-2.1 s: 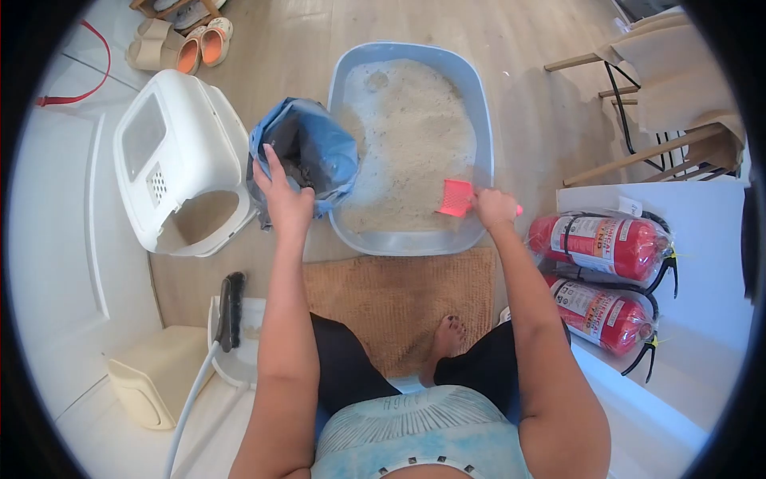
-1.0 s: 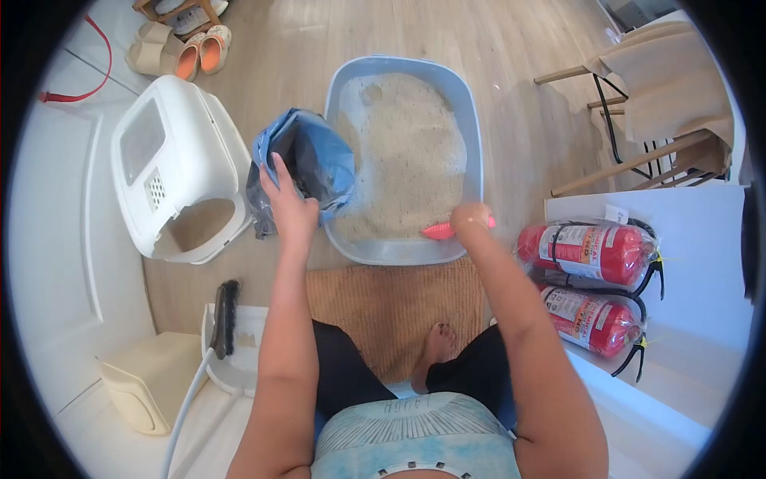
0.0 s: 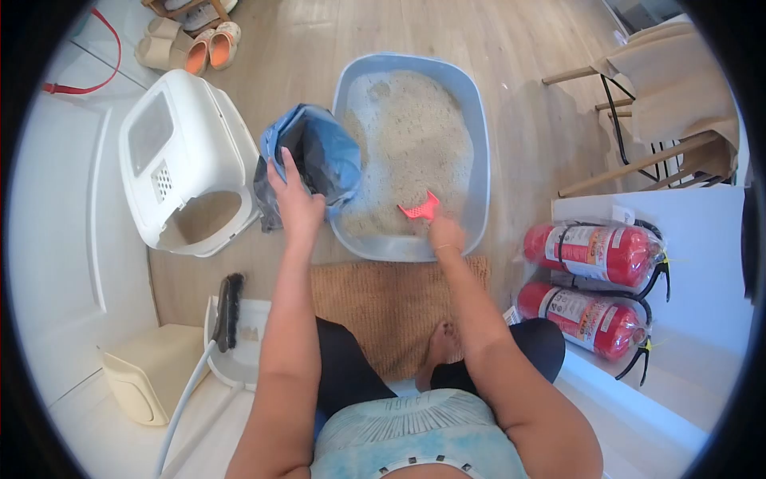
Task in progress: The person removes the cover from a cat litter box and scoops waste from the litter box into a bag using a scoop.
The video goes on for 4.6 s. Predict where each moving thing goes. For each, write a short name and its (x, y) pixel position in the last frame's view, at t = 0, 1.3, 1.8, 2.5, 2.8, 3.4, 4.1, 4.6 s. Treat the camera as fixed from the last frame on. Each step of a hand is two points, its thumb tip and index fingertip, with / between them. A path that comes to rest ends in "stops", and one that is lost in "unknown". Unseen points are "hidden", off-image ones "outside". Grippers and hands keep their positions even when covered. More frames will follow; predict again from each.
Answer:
pink litter scoop: (424, 210) (405, 219) (422, 154) (381, 201) (404, 199) (396, 170) (407, 170) (401, 162)
right hand: (434, 223)/(439, 216) (411, 229)/(414, 215) (451, 146)/(453, 149) (396, 219)/(399, 208) (428, 220)/(428, 204) (405, 191)/(412, 177) (430, 201)/(437, 186) (428, 198)/(435, 180)

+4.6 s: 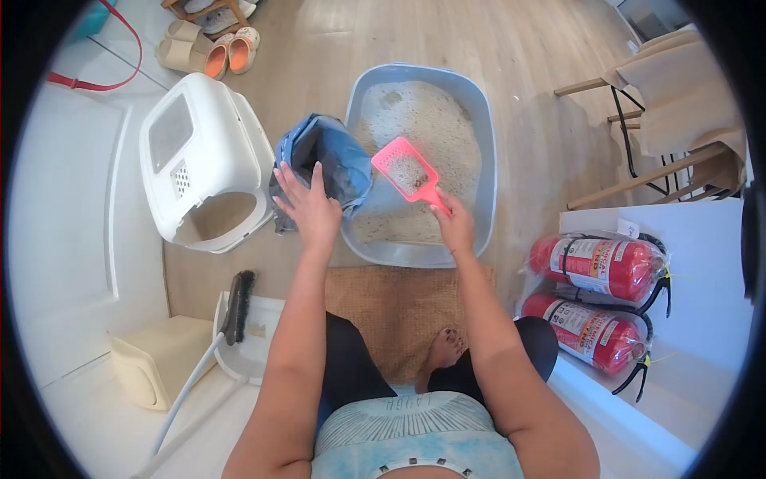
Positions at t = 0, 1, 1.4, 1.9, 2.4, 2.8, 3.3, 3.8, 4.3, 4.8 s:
pink litter scoop: (408, 171) (410, 144) (406, 157) (414, 157) (380, 146) (423, 224) (391, 218) (398, 205) (384, 201) (405, 160)
left hand: (322, 203)/(314, 164) (322, 187)/(318, 151) (324, 185)/(318, 150) (325, 184)/(320, 150) (320, 185)/(299, 145) (314, 193)/(287, 150) (310, 188)/(281, 148) stops
right hand: (433, 207)/(440, 190) (439, 185)/(447, 167) (435, 197)/(443, 178) (446, 191)/(450, 171) (425, 177)/(413, 161) (439, 229)/(438, 218) (406, 225)/(411, 220) (423, 204)/(426, 206) (390, 211)/(395, 205) (425, 173)/(430, 176)

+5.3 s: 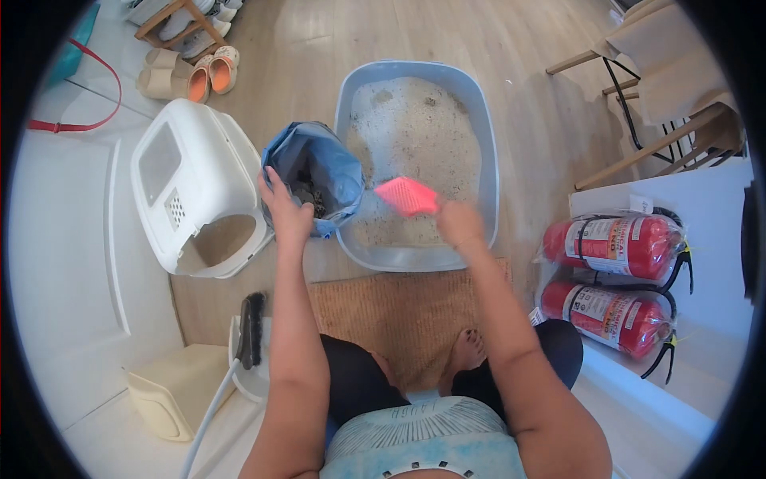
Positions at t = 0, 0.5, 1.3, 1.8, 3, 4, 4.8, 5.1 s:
pink litter scoop: (409, 196) (390, 196) (415, 175) (425, 159) (409, 129) (346, 164) (451, 88) (441, 108)
left hand: (305, 204)/(267, 165) (305, 204)/(269, 165) (306, 204)/(272, 165) (314, 200)/(306, 162) (309, 202)/(307, 172) (299, 196)/(281, 157) (303, 201)/(289, 162) (301, 200)/(288, 159)
right hand: (439, 214)/(439, 207) (410, 218)/(409, 202) (426, 207)/(432, 190) (440, 206)/(446, 187) (452, 168)/(447, 144) (377, 187)/(376, 177) (471, 103)/(469, 98) (482, 129)/(470, 118)

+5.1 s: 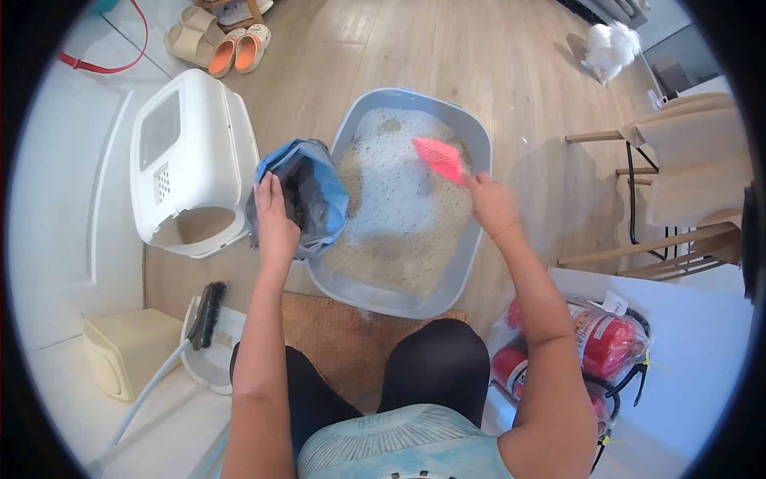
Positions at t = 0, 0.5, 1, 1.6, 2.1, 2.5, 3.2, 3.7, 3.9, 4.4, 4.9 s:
pink litter scoop: (442, 160) (461, 267) (415, 270) (415, 235) (398, 167) (385, 142) (388, 141) (412, 170) (412, 178) (420, 188) (412, 197)
right hand: (476, 193)/(468, 178) (476, 273)/(482, 275) (432, 291)/(433, 277) (446, 265)/(446, 247) (431, 188)/(429, 174) (412, 135)/(410, 133) (418, 139)/(411, 131) (449, 194)/(447, 181) (450, 202)/(449, 188) (462, 209)/(458, 193) (456, 218)/(453, 204)

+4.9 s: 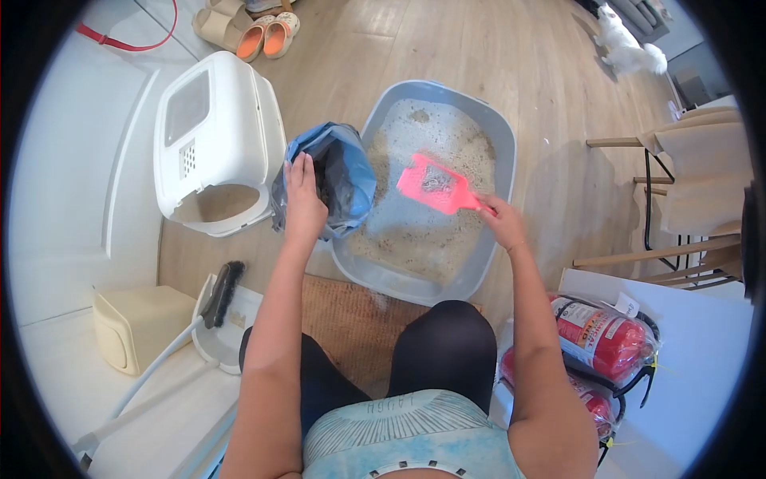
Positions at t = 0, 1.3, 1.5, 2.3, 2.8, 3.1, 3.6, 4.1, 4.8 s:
pink litter scoop: (438, 186) (426, 184) (424, 185) (333, 184) (357, 184) (375, 192) (480, 230) (478, 197) (496, 120)
right hand: (479, 209)/(477, 195) (472, 208)/(468, 192) (471, 208)/(467, 192) (351, 185)/(361, 189) (401, 188)/(399, 183) (422, 204)/(419, 195) (504, 232)/(508, 236) (493, 211)/(500, 215) (506, 138)/(510, 141)

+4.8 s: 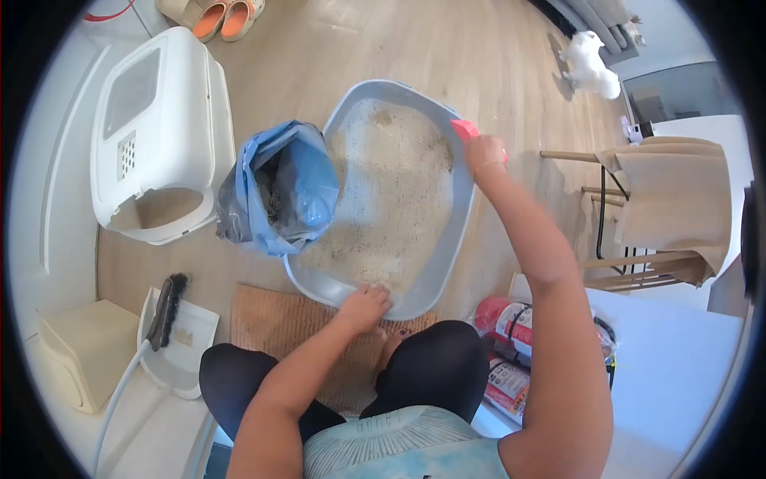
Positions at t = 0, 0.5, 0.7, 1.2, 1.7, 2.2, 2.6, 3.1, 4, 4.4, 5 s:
pink litter scoop: (467, 132) (456, 135) (451, 141) (461, 147) (457, 171) (439, 171) (448, 173) (452, 178) (434, 182) (411, 193) (306, 162)
blue plastic waste bag: (283, 188) (283, 188) (283, 188) (283, 188) (283, 188) (283, 188) (283, 188) (285, 188) (291, 187) (291, 188) (288, 168)
left hand: (379, 330)/(387, 300) (376, 323)/(389, 292) (374, 321)/(388, 290) (374, 320)/(389, 288) (372, 323)/(389, 294) (375, 324)/(386, 292) (396, 241)/(401, 228) (267, 170)/(282, 145) (264, 173)/(285, 148) (265, 178)/(285, 149) (251, 157)/(269, 113)
right hand: (475, 151)/(478, 153) (460, 154)/(462, 153) (461, 143)/(461, 142) (471, 144)/(477, 142) (461, 175)/(471, 170) (452, 196)/(460, 183) (457, 203)/(465, 190) (464, 202)/(468, 193) (454, 201)/(446, 202) (434, 211)/(430, 219) (352, 198)/(341, 171)

